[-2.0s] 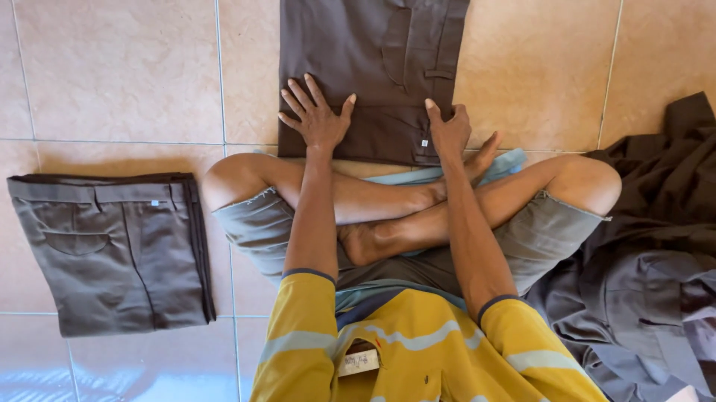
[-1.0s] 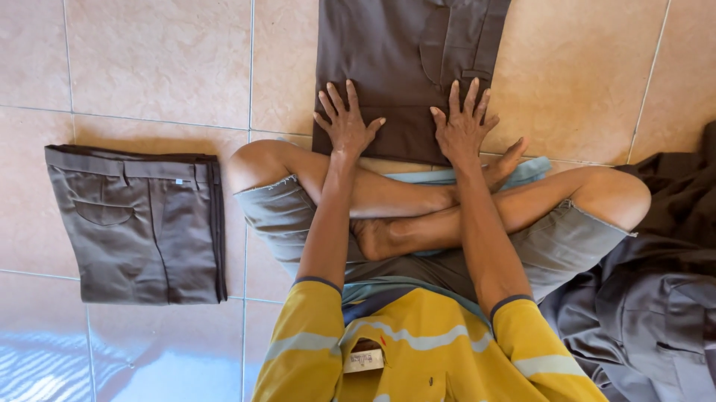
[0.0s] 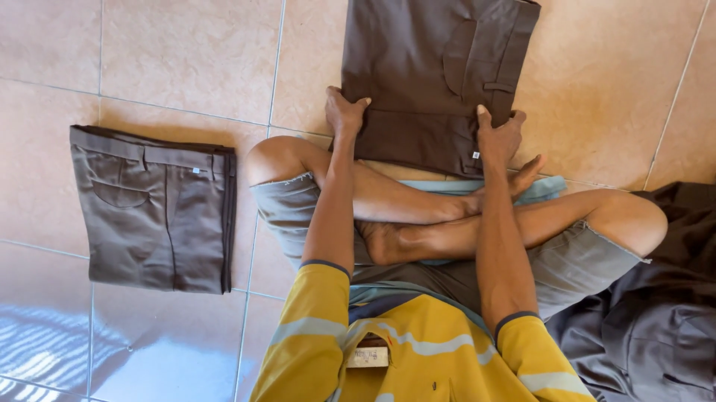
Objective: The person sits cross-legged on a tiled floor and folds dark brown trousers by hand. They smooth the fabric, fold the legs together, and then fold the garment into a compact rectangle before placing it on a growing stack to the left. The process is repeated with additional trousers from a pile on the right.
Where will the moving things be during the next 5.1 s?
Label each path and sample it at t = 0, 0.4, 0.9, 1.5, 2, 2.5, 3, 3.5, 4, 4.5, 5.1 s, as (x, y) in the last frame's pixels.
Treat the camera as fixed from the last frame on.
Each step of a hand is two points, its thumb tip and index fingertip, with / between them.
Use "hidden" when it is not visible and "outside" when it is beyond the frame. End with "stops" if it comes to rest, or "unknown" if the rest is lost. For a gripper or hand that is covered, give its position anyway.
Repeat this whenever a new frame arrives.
dark brown trousers: (434, 78) (435, 87) (303, 69) (48, 235) (131, 225) (142, 220) stops
left hand: (368, 100)/(341, 92) (368, 105)/(352, 89) (228, 139)/(227, 137) (34, 336)/(30, 332) (155, 286)/(154, 296) (162, 283)/(146, 309) (225, 200)/(196, 192) (580, 233)/(598, 204) outside (672, 401)/outside outside
right hand: (479, 107)/(509, 111) (489, 105)/(501, 98) (376, 61)/(382, 54) (42, 182)/(34, 159) (174, 193)/(143, 176) (156, 193)/(135, 160) (343, 140)/(355, 99) (661, 292)/outside outside (637, 398)/outside (666, 382)/outside

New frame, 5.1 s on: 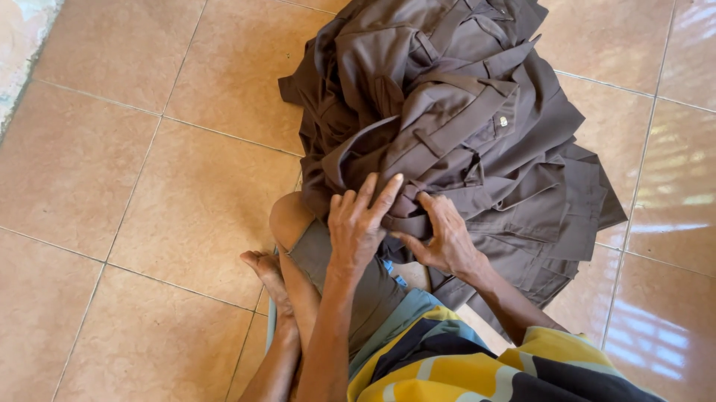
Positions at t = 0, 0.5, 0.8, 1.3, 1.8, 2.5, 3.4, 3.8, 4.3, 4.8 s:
dark brown trousers: (431, 151) (325, 198) (221, 289) (180, 350) (172, 351) (174, 332) (167, 333) (162, 358) (179, 348) outside
left hand: (379, 202)/(401, 180) (300, 281)/(303, 249) (213, 382)/(206, 347) outside (223, 371)/(189, 382) (218, 366)/(186, 367) (222, 344)/(186, 327) outside/(116, 396) (212, 380)/(164, 392) (205, 383)/(151, 399)
right hand: (404, 237)/(419, 198) (375, 203)/(390, 157) (294, 215)/(295, 207) (234, 316)/(176, 293) (234, 260)/(211, 259) (253, 285)/(234, 263) (199, 331)/(197, 318) (224, 332)/(231, 304) (212, 276)/(221, 277) (210, 366)/(185, 377)

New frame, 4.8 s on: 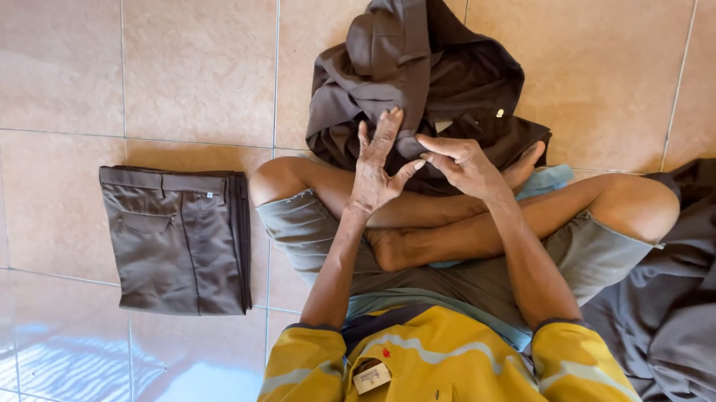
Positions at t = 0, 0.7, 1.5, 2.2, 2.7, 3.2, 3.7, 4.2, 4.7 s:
dark brown trousers: (412, 95) (414, 109) (422, 99) (427, 95) (446, 101) (390, 102) (424, 78) (454, 76) (450, 83)
left hand: (426, 165)/(400, 114) (315, 127)/(323, 139) (428, 144)/(426, 147) (339, 64)/(332, 50) (446, 127)/(455, 112) (301, 79)/(301, 80) (233, 109)/(246, 116) (245, 107)/(250, 113) (246, 106)/(246, 110)
right hand: (432, 158)/(417, 136) (494, 100)/(510, 93) (503, 145)/(493, 134) (504, 122)/(511, 130) (478, 148)/(473, 128) (425, 165)/(442, 122) (574, 112)/(603, 76) (508, 109)/(525, 94) (477, 113)/(484, 113)

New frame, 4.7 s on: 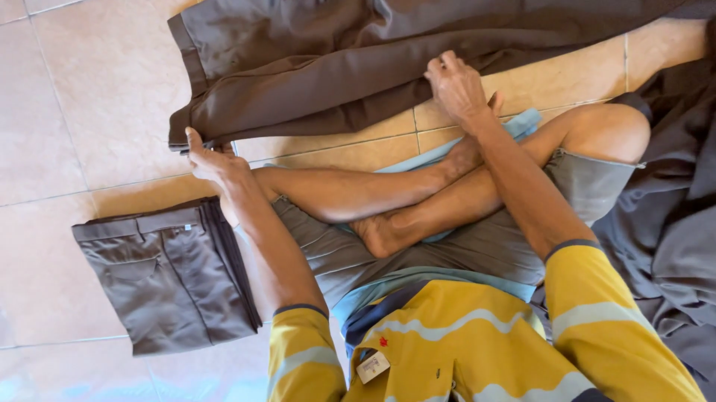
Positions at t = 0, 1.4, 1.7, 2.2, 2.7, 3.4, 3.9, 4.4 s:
dark brown trousers: (392, 54) (371, 68) (371, 66) (364, 69) (378, 74) (384, 76) (376, 69) (388, 55)
left hand: (188, 129)/(191, 133) (196, 129)/(193, 129) (199, 122)/(193, 120) (199, 117)/(196, 114) (197, 125)/(200, 126) (196, 132)/(198, 135) (191, 134)/(195, 135) (199, 120)/(193, 133)
right hand: (428, 77)/(436, 76) (441, 62)/(441, 69) (465, 54)/(453, 59) (467, 40)/(456, 51) (452, 99)/(438, 93) (484, 46)/(472, 47) (471, 75)/(458, 60) (475, 67)/(462, 42)

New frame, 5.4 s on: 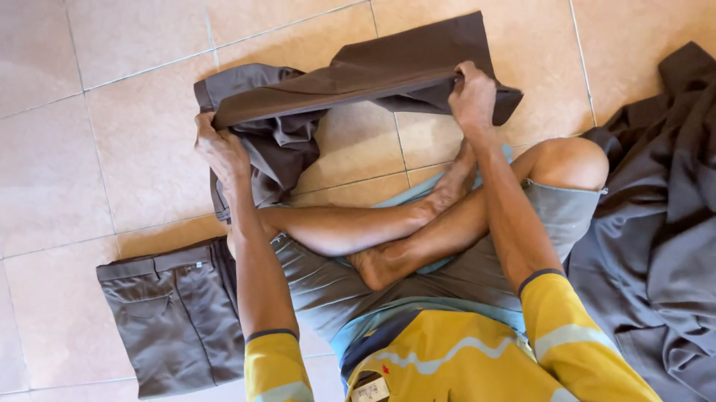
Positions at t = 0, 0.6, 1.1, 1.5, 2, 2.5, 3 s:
dark brown trousers: (330, 92) (308, 95) (320, 108) (318, 118) (319, 119) (314, 123) (308, 124)
left hand: (211, 139)/(216, 116) (189, 188)/(178, 159) (360, 150)/(353, 133) (423, 166)/(412, 131) (378, 131)/(379, 134) (331, 141)/(301, 143) (318, 147)/(285, 152)
right hand: (465, 82)/(458, 72) (478, 101)/(462, 80) (473, 113)/(488, 111) (473, 111)/(500, 101) (479, 95)/(491, 105) (476, 99)/(490, 91) (424, 131)/(428, 106)

